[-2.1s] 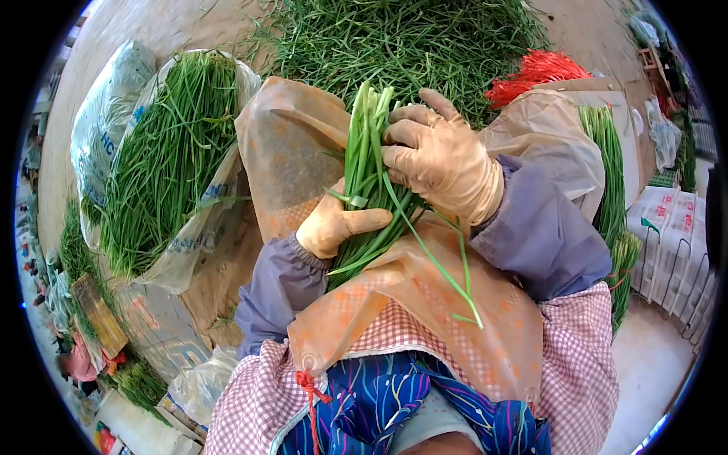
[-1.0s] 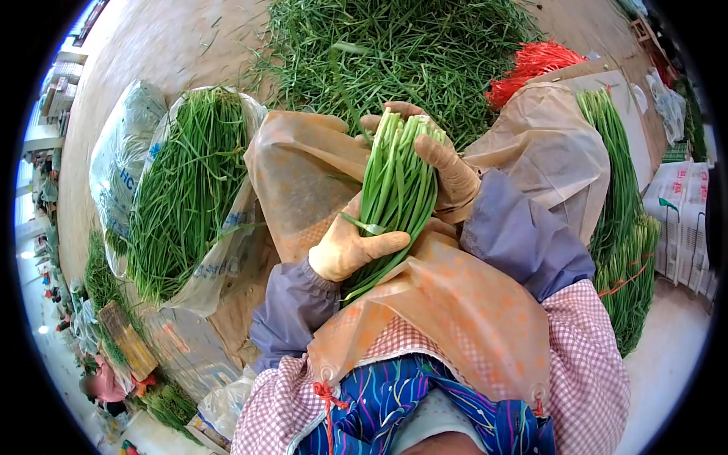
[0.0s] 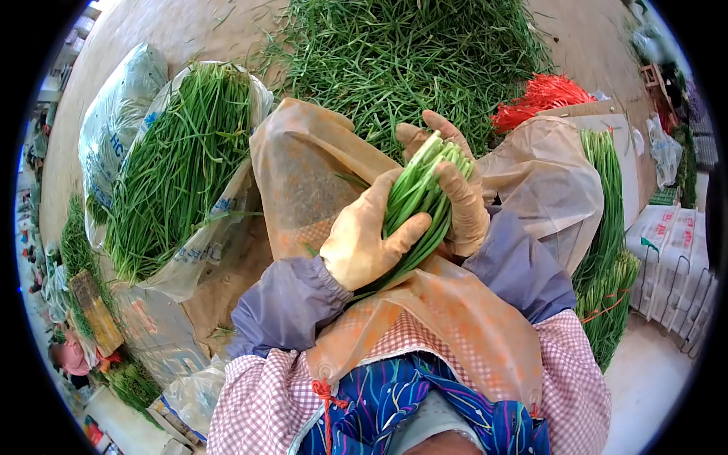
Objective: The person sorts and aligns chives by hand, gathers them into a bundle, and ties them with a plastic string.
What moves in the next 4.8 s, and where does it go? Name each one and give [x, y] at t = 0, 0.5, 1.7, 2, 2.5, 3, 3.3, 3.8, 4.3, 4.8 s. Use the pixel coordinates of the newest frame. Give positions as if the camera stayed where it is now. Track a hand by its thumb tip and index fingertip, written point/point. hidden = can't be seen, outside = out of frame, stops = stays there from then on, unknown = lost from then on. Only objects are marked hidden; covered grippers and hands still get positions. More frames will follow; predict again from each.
bunch of green chives: [417, 205] [414, 200] [520, 114] [536, 88] [580, 116] [670, 217] [615, 188] [613, 185] [617, 190] [618, 193]
left hand: [425, 220]/[403, 171] [420, 223]/[433, 194] [363, 154]/[367, 138] [520, 146]/[508, 62] [602, 142]/[574, 61] [621, 175]/[608, 155] [609, 181]/[592, 173] [602, 177]/[595, 174] [602, 150]/[599, 148] [592, 169]/[633, 189]
right hand: [448, 165]/[428, 116] [455, 78]/[448, 59] [616, 85]/[617, 79] [518, 59]/[531, 50] [558, 193]/[585, 92] [656, 234]/[666, 209] [599, 202]/[623, 177] [607, 200]/[626, 177] [589, 198]/[628, 179] [600, 196]/[629, 174]

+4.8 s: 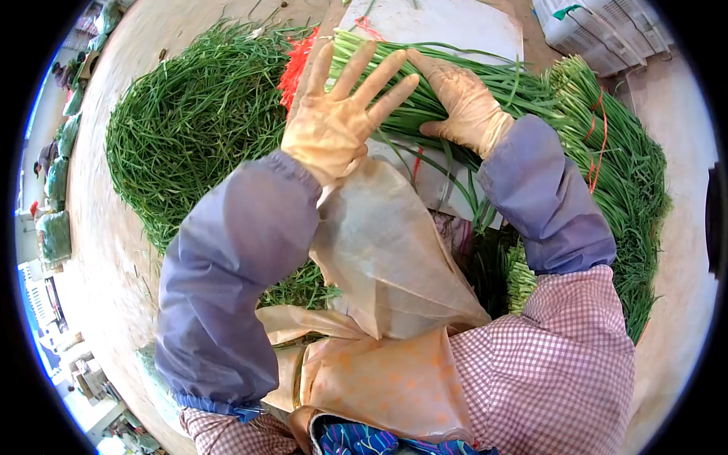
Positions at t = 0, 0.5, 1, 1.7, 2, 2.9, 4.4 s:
bunch of green chives: [427, 97] [454, 81] [458, 99] [479, 84] [461, 72] [468, 97] [448, 86]
red plastic string: [417, 163] [417, 163] [419, 156] [396, 89] [400, 123] [418, 127] [412, 121]
left hand: [360, 142]/[419, 78] [393, 110]/[433, 49] [390, 115]/[431, 54] [404, 122]/[426, 73] [404, 113]/[431, 82] [411, 106]/[433, 85] [406, 114]/[429, 89]
right hand: [422, 123]/[412, 50] [429, 144]/[412, 114] [433, 181]/[420, 172] [401, 101]/[401, 96] [441, 88]/[444, 76] [509, 65]/[502, 57] outside

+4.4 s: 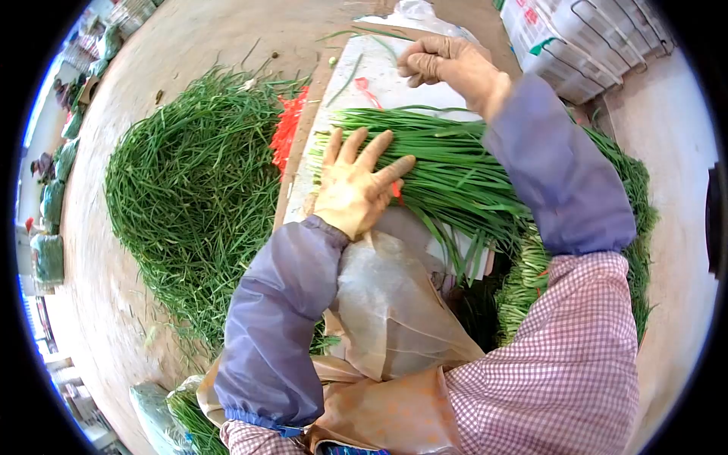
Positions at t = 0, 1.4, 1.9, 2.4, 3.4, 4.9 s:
bunch of green chives: [427, 159] [356, 197] stops
red plastic string: [396, 190] [328, 252] [318, 232] [308, 250] [361, 146] [364, 178]
left hand: [390, 185]/[410, 161] [329, 240]/[326, 226] [296, 224]/[297, 224] [283, 256]/[280, 255] [364, 162]/[355, 162] [323, 183]/[322, 186]
right hand: [407, 62]/[398, 65] [366, 144]/[361, 133] [367, 140]/[364, 137] [375, 129]/[371, 128] [371, 144]/[368, 140] [377, 121]/[375, 122]

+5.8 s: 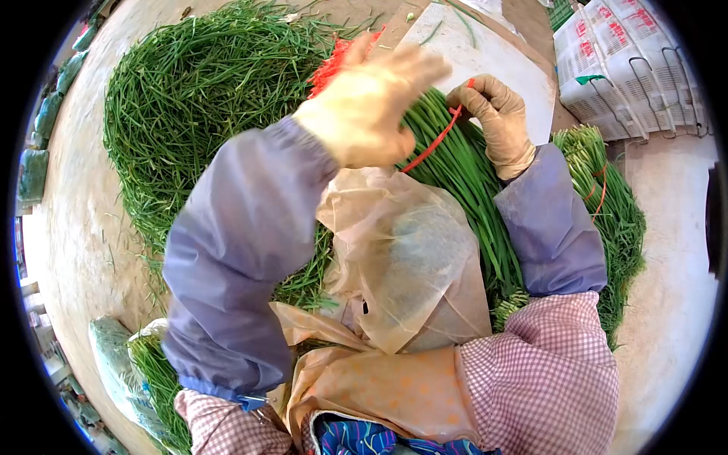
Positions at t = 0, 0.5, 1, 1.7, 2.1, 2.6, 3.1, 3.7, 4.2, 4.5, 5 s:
bunch of green chives: [449, 159] [455, 130] [484, 115] [498, 117] [537, 28] [490, 103] [492, 116] [492, 134] [484, 135] [479, 138] [475, 137]
red plastic string: [435, 142] [451, 130] [448, 131] [450, 108] [485, 77] [437, 122] [474, 134] [472, 188] [446, 206] stops
left hand: [393, 123]/[439, 63] [421, 134]/[424, 87] [431, 132]/[424, 69] [453, 143]/[444, 77] [504, 141]/outside [427, 167]/[418, 60] [430, 150]/[444, 87] [416, 170]/[442, 94] [404, 164]/[440, 103] stops
right hand: [458, 94]/[456, 97] [455, 83]/[452, 83] [448, 197]/[445, 203] [441, 149]/[437, 153] [498, 124]/[496, 92] [419, 156]/[429, 168] [488, 128]/[468, 155] [505, 231]/[491, 233] [539, 130]/[535, 132] [574, 130]/[567, 132] [522, 150]/[521, 148]

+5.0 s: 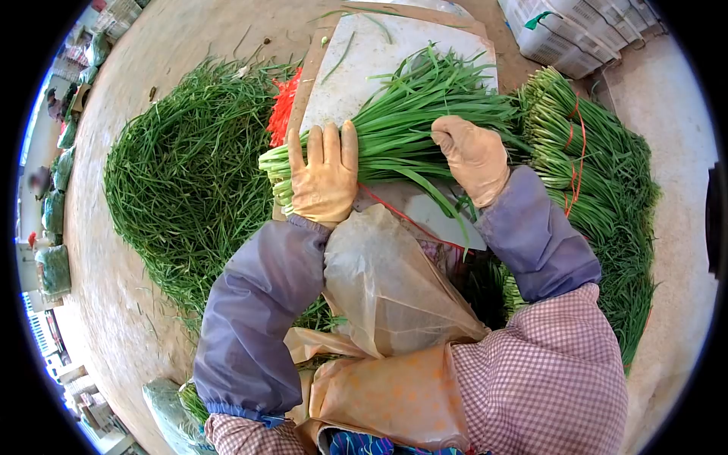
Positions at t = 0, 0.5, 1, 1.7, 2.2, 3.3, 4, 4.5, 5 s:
bunch of green chives: [389, 136] [402, 138] [393, 173] [349, 185] [336, 209] [236, 304] [226, 387] [246, 406] [255, 435]
red plastic string: [387, 205] [391, 208] [344, 194] [231, 162] [188, 194] [119, 331] [163, 400] [207, 422] [233, 440]
left hand: [346, 180]/[346, 123] [345, 178]/[350, 126] [319, 190]/[327, 156] [241, 198]/[247, 185] [203, 235]/[213, 233] [166, 346]/[141, 355] [193, 406]/[183, 419] [225, 433]/[222, 431] [267, 450]/[231, 441]
right hand: [440, 129]/[441, 126] [438, 262]/[426, 238] [540, 113]/[535, 112] [511, 131]/[486, 135] [498, 181]/[481, 182] [551, 207]/[536, 199] [276, 287]/[283, 293] [231, 345]/[224, 336] [249, 417]/[234, 409]

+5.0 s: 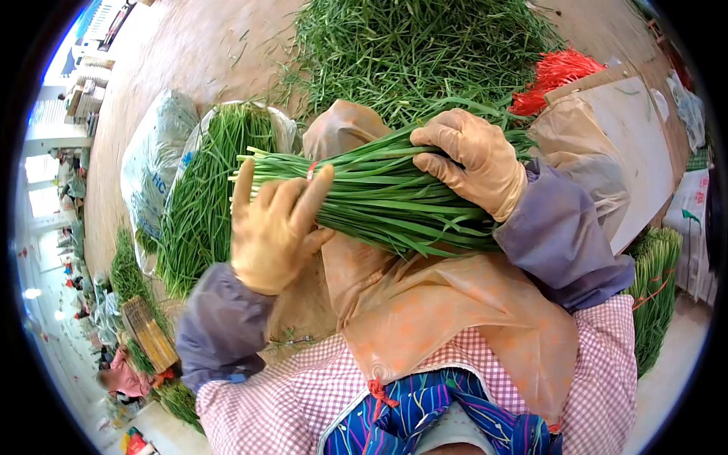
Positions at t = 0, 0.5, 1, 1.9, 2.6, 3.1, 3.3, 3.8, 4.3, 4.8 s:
bunch of green chives: [375, 191] [368, 192] [401, 176] [369, 132] [376, 134] [383, 143] [389, 142] [383, 148] [373, 152] [380, 150]
red plastic string: [312, 172] [313, 205] [324, 225] [308, 199] [351, 90] [356, 89] [358, 94] [355, 98] [348, 104] [355, 100]
left hand: [322, 229]/[327, 166] [321, 237]/[335, 147] [338, 232]/[342, 152] [320, 202]/[302, 121] [322, 203]/[309, 122] [327, 199]/[325, 127] [329, 197]/[344, 140] [333, 179]/[353, 132] [335, 179]/[356, 132] [349, 184]/[368, 142]
right hand: [420, 163]/[419, 138] [414, 182]/[402, 167] [330, 321]/[338, 318] [455, 76]/[456, 60] [440, 114]/[444, 103] [449, 148]/[445, 135] [509, 114]/[511, 124] [437, 154]/[429, 142] [429, 154]/[425, 139] [419, 172]/[419, 160]

